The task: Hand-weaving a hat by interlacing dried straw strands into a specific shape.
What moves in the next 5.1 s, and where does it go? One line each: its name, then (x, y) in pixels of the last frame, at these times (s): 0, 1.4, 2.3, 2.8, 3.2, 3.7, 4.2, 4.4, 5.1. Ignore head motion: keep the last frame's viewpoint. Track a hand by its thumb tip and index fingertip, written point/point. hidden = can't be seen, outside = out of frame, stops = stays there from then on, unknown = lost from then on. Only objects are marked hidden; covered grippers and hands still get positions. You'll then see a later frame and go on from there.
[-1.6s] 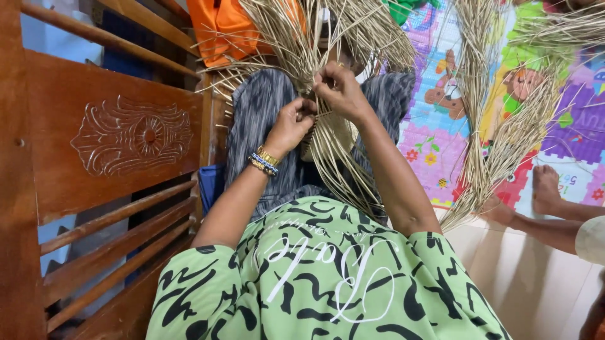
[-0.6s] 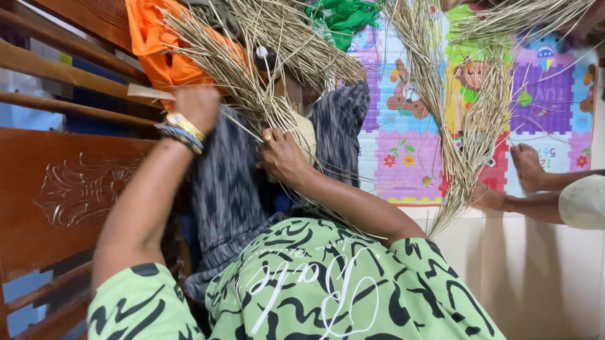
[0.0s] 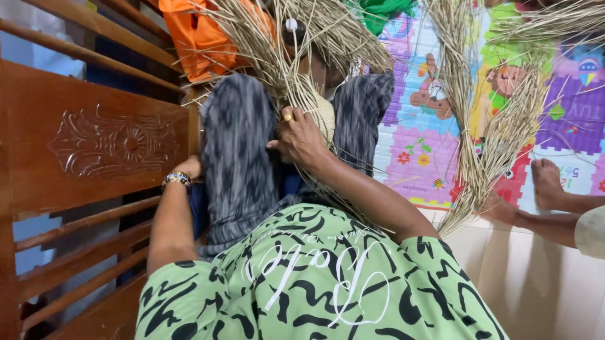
partly woven straw hat with loose strands: (312, 118) (312, 133) (314, 133) (314, 135) (314, 136) (318, 137) (319, 135) (321, 139) (317, 140)
left hand: (201, 173)/(202, 171) (301, 124)/(295, 108) (306, 121)/(297, 103) (305, 126)/(299, 112) (302, 125)/(301, 110) (302, 127)/(300, 111) (305, 131)/(305, 112) (308, 131)/(307, 113) (304, 132)/(303, 117)
right hand: (268, 148)/(287, 129) (351, 202)/(359, 205) (338, 139)/(350, 110) (327, 168)/(331, 114) (320, 163)/(328, 117) (318, 136)/(316, 101) (306, 134)/(307, 129) (310, 123)/(308, 121) (309, 115)/(312, 114)

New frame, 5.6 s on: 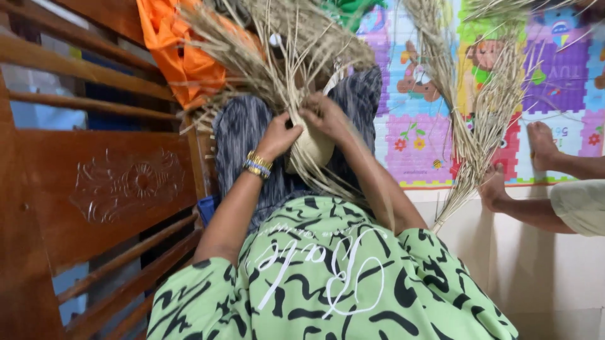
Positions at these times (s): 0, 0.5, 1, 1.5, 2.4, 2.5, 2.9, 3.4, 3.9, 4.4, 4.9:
left hand: (303, 128)/(299, 118) (312, 127)/(295, 119) (313, 127)/(299, 119) (307, 125)/(309, 103) (302, 105)/(290, 76) (292, 111)/(280, 100) (298, 126)/(298, 124) (301, 131)/(303, 124) (302, 127)/(302, 122) (306, 125)/(305, 122) (306, 128)/(308, 125)
right hand: (297, 114)/(306, 108) (313, 118)/(313, 113) (315, 111)/(318, 112) (315, 120)/(320, 118) (301, 122)/(297, 79) (299, 120)/(302, 74) (302, 126)/(310, 76) (298, 115)/(307, 113) (308, 136)/(313, 109) (310, 132)/(311, 121) (317, 115)/(318, 101)

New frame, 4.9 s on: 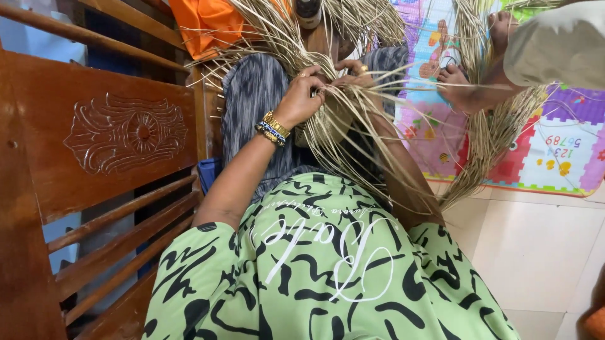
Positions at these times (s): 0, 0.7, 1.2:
right hand: (334, 86)/(337, 70) (340, 91)/(343, 81) (358, 86)/(361, 84)

